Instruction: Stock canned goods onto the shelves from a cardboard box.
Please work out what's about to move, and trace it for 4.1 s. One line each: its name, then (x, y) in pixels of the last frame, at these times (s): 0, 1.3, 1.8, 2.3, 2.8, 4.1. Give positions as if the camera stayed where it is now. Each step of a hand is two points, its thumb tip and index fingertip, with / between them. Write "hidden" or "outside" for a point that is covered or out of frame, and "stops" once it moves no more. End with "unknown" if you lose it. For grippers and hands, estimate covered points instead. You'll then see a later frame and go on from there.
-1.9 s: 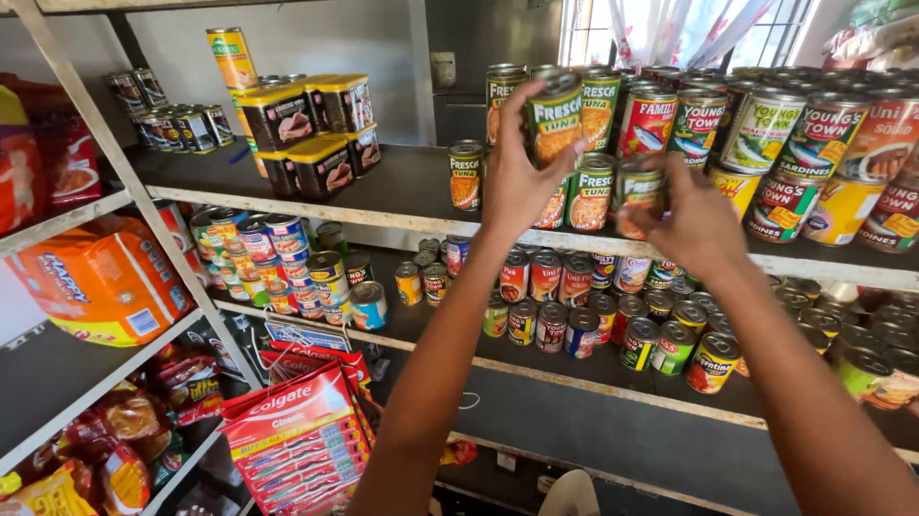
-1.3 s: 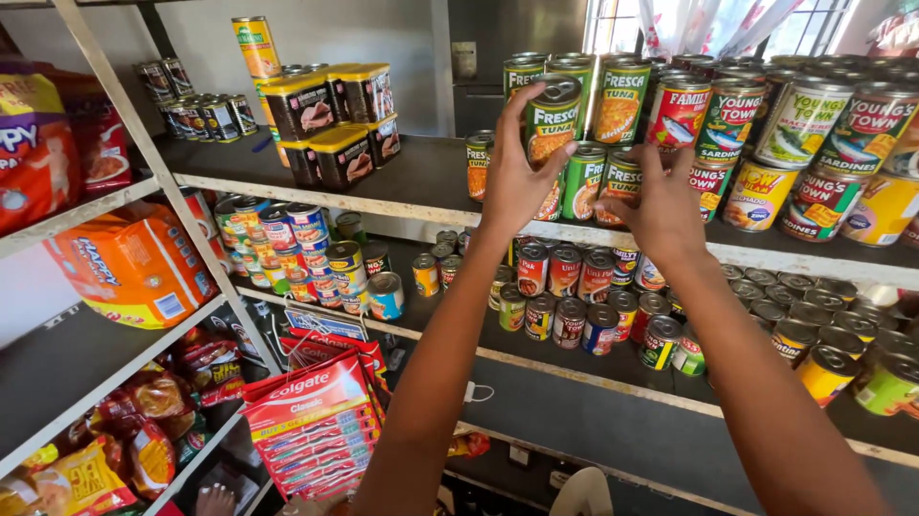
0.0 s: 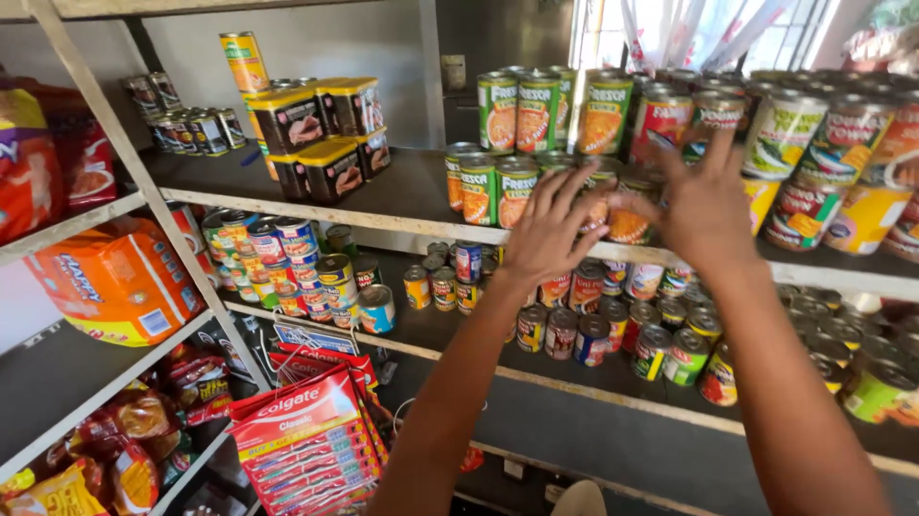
green Fresca tuna can: (596, 196) (635, 210) stops
green Fresca tuna can: (633, 208) (683, 219) (689, 211) stops
green Fresca tuna can: (498, 112) (498, 112) (494, 104) (583, 64) (766, 214) hidden
green Fresca tuna can: (537, 112) (537, 112) (529, 109) (647, 84) (831, 222) (764, 216)
left hand: (608, 228)/(608, 179) (585, 229)/(606, 184) (505, 110)/(474, 45) (607, 97)/(571, 17) (758, 241)/(735, 176) (549, 215)/(540, 159)
right hand: (615, 199)/(650, 147) (667, 215)/(694, 178) (515, 121)/(535, 62) (621, 114)/(665, 41) (797, 239)/(855, 188) (647, 207)/(663, 165)

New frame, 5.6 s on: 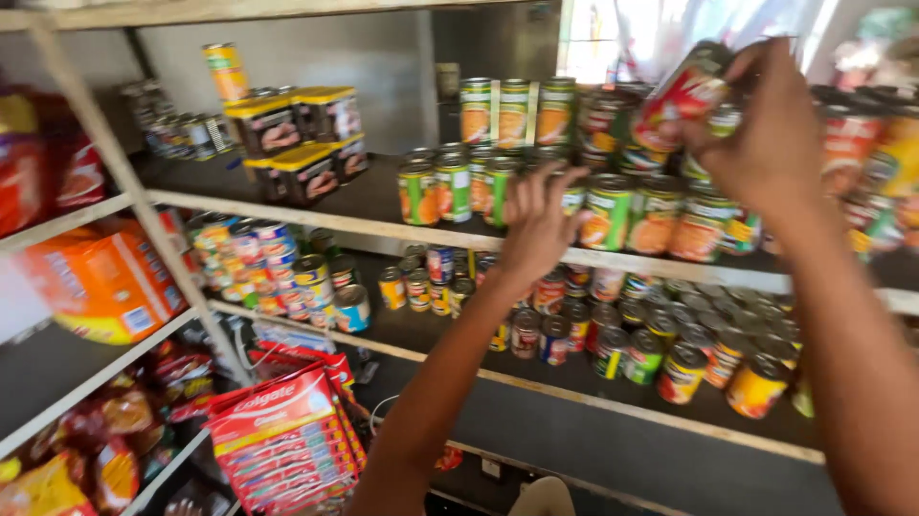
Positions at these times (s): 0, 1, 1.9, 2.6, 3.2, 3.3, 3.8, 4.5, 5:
green Fresca tuna can: (569, 202) (545, 207) (465, 199) stops
green Fresca tuna can: (606, 212) (606, 212) (526, 213) (489, 197) (497, 199) stops
green Fresca tuna can: (655, 215) (655, 215) hidden (619, 219) (546, 203) (546, 199) (536, 200) stops
green Fresca tuna can: (702, 225) (702, 225) (702, 225) (702, 225) (702, 225) (702, 225) (670, 219) (578, 211) hidden
red Family sardines can: (682, 97) (725, 236) stops
dark green Young's Town sardines can: (633, 140) (633, 140) (633, 140) (633, 140) (633, 140) (633, 140) (633, 140) (621, 139) (653, 201)
left hand: (596, 214)/(583, 168) (556, 217)/(549, 180) (477, 205)/(466, 173) (541, 221)/(549, 185) (568, 221)/(557, 173) (564, 217)/(555, 173) (554, 213)/(545, 178) (589, 203)/(577, 164) (603, 202)/(606, 166)
right hand: (669, 128)/(744, 81) (616, 225)/(626, 184) (544, 214)/(559, 187) (615, 209)/(621, 180) (564, 199)/(565, 173) (566, 199)/(561, 167) (677, 222)/(688, 196) (631, 132)/(646, 116) (643, 184)/(671, 165)

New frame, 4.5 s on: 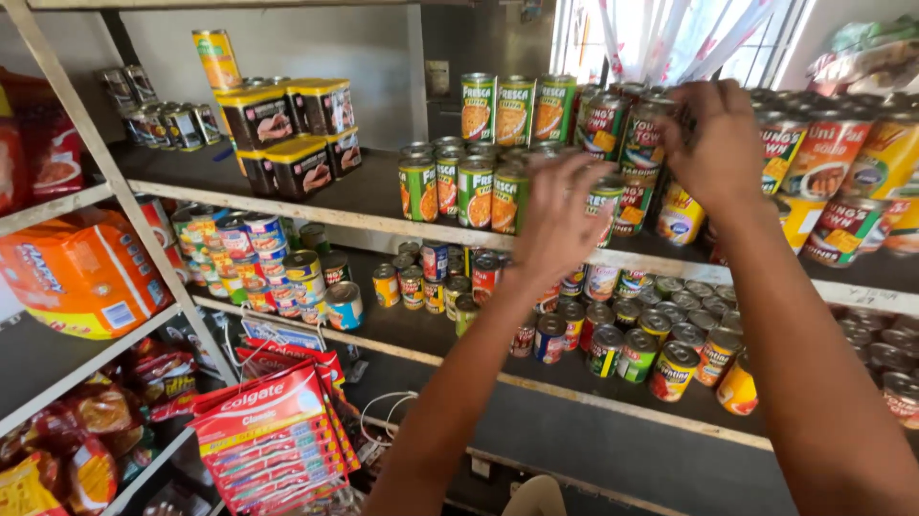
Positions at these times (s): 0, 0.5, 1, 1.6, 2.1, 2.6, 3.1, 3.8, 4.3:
dark green Young's Town sardines can: (646, 136) (679, 202) (702, 227) stops
dark green Young's Town sardines can: (599, 128) (599, 128) (602, 127) (625, 166) (646, 201) (652, 204) (641, 217) stops
light green Young's Town sardines can: (722, 141) (722, 141) (722, 141) (722, 141) (722, 141) (750, 138) (770, 474) outside outside
dark green Young's Town sardines can: (777, 152) (777, 152) (777, 152) (709, 137) (780, 144) stops
left hand: (612, 202)/(602, 160) (624, 201)/(629, 164) (630, 185)/(598, 144) (630, 180)/(606, 151) (688, 221)/(689, 183) (703, 223)/(699, 186) (687, 356)/(700, 331) outside outside
right hand: (656, 129)/(673, 113) (669, 183)/(699, 164) (607, 127)/(616, 100) (737, 114)/(751, 120) (715, 190)/(713, 170) (737, 161)/(785, 142) (786, 501)/(838, 488) outside outside

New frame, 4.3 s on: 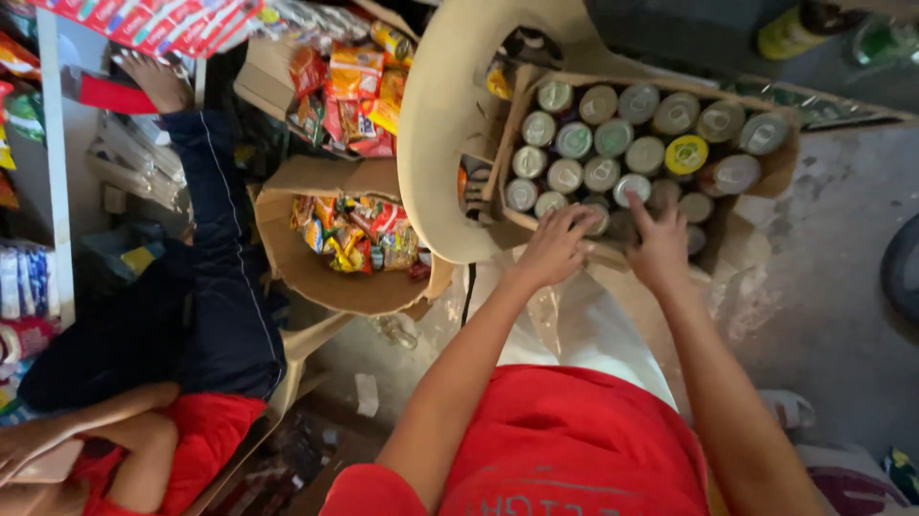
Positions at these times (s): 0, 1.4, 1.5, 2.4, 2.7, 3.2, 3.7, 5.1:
red Family sardines can: hidden hidden hidden outside (716, 205) (638, 278) (607, 274) (605, 273)

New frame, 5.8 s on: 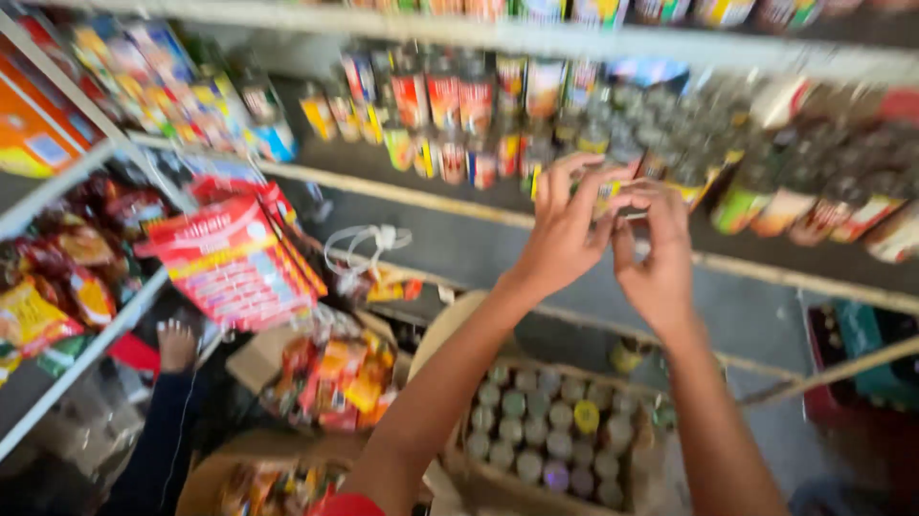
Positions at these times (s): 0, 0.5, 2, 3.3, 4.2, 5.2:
dark green Young's Town sardines can: hidden outside (611, 449) hidden hidden hidden
dark green Young's Town sardines can: hidden outside outside outside (525, 15) (588, 392)
left hand: (608, 213)/(622, 167) (579, 104)/(596, 30) (561, 485)/(564, 440) (504, 228)/(510, 175) (482, 129)/(487, 60) (564, 375)/(589, 400)
right hand: (621, 223)/(621, 198) outside (598, 454)/(614, 432) (548, 210)/(544, 165) (525, 55)/outside (614, 382)/(608, 357)

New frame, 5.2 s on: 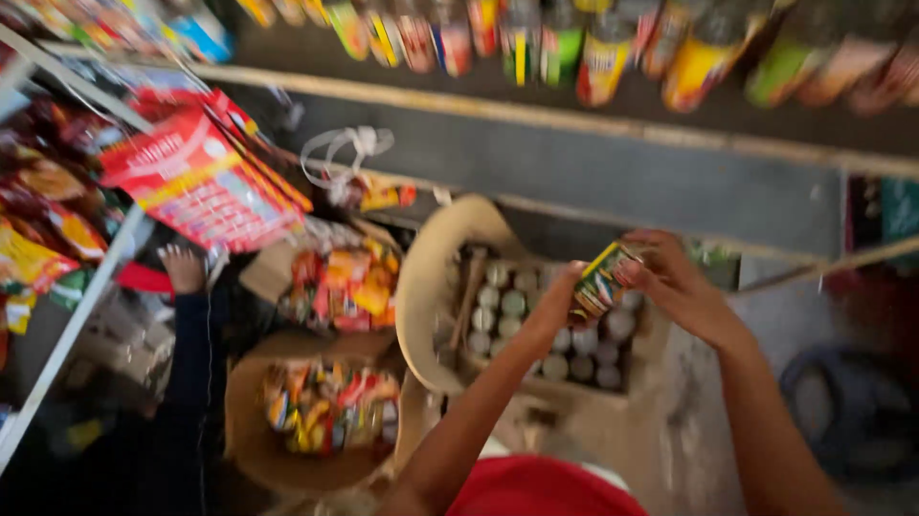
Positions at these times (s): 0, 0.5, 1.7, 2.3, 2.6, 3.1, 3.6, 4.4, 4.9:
green Fresca tuna can: outside outside outside outside outside outside (609, 332) (585, 364) hidden
dark green Young's Town sardines can: (603, 282) (608, 344) hidden hidden hidden hidden hidden (610, 346) hidden
left hand: (577, 265)/(603, 289) (583, 343)/(581, 337) (534, 250)/(512, 258) outside outside (535, 57)/(513, 49) (558, 355)/(570, 337) (537, 388)/(556, 361) (561, 288)/(543, 304)
right hand: (634, 269)/(628, 242) (602, 352)/(615, 322) (542, 247)/(567, 264) outside outside (552, 33)/outside (596, 340)/(623, 306) (589, 369)/(589, 359) (567, 288)/(572, 295)

